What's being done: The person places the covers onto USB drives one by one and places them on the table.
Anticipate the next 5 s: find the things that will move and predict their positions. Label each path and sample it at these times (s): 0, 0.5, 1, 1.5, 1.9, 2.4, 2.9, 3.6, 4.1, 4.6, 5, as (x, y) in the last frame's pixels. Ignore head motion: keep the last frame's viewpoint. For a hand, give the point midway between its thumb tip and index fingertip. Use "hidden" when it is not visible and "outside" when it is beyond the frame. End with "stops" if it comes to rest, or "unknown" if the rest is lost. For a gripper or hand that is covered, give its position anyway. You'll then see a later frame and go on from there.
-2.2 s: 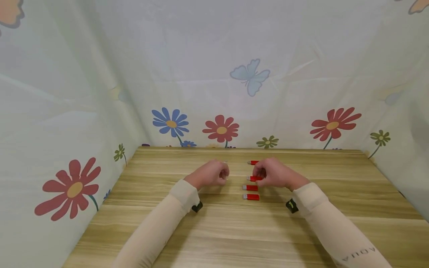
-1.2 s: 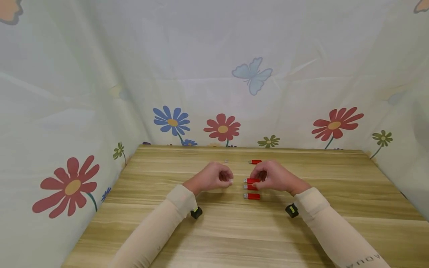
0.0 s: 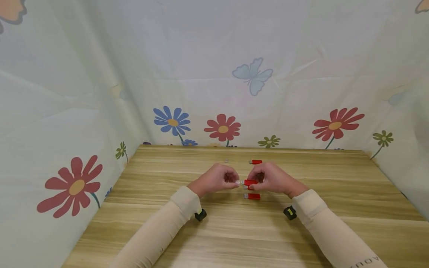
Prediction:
red USB drive: (249, 182) (249, 183) (248, 183) (248, 184) (247, 183) (247, 184) (247, 183) (252, 174) (252, 177) stops
clear USB cover: (238, 182) (239, 183) (239, 183) (240, 184) (239, 183) (240, 184) (240, 183) (245, 173) (245, 177) stops
left hand: (241, 183) (241, 183) (242, 184) (242, 184) (242, 184) (243, 184) (244, 184) (247, 175) (247, 177) stops
right hand: (251, 184) (251, 184) (250, 184) (249, 184) (249, 185) (248, 185) (249, 184) (253, 175) (253, 177) stops

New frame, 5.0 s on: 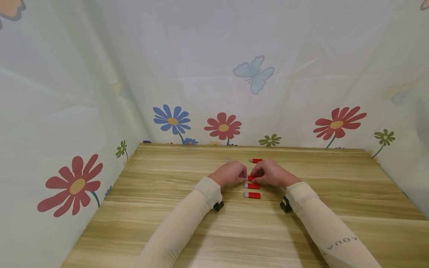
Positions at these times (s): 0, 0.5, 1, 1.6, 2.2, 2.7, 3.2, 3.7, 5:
red USB drive: (256, 161) (256, 161) (256, 161) (256, 161) (256, 161) (256, 161) (256, 160) (255, 161) (264, 167)
left hand: (248, 178) (247, 178) (248, 178) (247, 178) (236, 163) (228, 161) (229, 161) (228, 160) (222, 166)
right hand: (254, 178) (254, 178) (255, 178) (255, 178) (259, 165) (258, 161) (259, 161) (259, 162) (268, 168)

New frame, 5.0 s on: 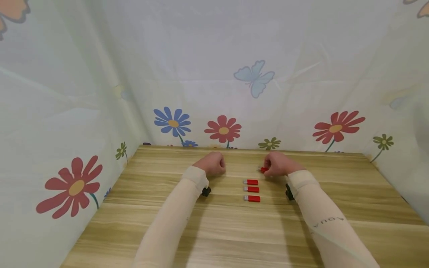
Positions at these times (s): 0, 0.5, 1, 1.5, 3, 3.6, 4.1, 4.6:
red USB drive: (263, 170) (262, 169) (258, 173) (254, 176) (250, 184) stops
clear USB cover: hidden (225, 169) (230, 173) (232, 177) (239, 185) stops
left hand: (222, 168) (227, 169) (233, 173) (235, 178) (242, 186) stops
right hand: (268, 171) (265, 171) (261, 175) (257, 178) (252, 186) (251, 187) stops

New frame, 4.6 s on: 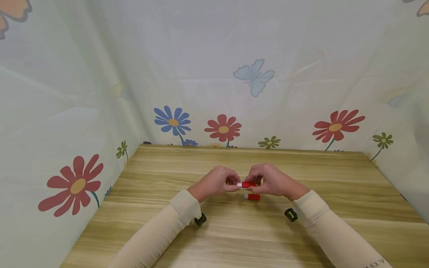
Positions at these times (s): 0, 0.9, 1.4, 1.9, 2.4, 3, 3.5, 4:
red USB drive: (247, 185) (246, 186) (248, 174) (251, 169) (250, 172) stops
clear USB cover: (239, 184) (240, 185) (241, 174) (244, 169) (244, 172) stops
left hand: (243, 185) (243, 187) (244, 176) (246, 170) (246, 172) stops
right hand: (249, 186) (247, 187) (250, 176) (253, 170) (253, 172) stops

